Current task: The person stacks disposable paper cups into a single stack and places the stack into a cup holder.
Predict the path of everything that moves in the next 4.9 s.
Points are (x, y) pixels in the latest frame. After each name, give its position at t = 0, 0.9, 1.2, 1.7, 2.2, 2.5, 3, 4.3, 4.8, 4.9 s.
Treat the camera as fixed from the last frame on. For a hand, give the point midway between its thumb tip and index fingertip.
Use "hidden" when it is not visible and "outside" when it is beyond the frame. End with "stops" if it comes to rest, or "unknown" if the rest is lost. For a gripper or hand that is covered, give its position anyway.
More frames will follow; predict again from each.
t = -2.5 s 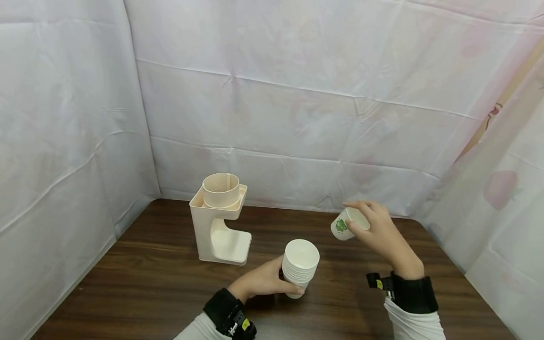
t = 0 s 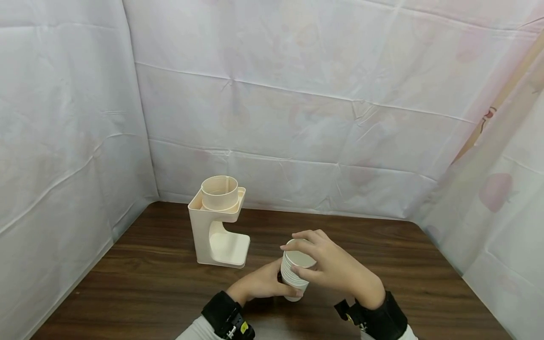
white paper cup with green print: (298, 258) (299, 259) (299, 258) (300, 257) (299, 257) (299, 257) (298, 258) (297, 238) (295, 230) (295, 229)
stack of white paper cups: (296, 274) (296, 274) (297, 274) (298, 272) (297, 271) (297, 272) (297, 272) (295, 253) (293, 246) (293, 245)
left hand: (300, 278) (300, 279) (300, 280) (301, 279) (299, 280) (295, 279) (289, 276) (289, 254) (287, 246) (286, 245)
right hand: (288, 262) (287, 263) (290, 262) (297, 263) (299, 272) (298, 272) (298, 272) (300, 252) (298, 250) (297, 249)

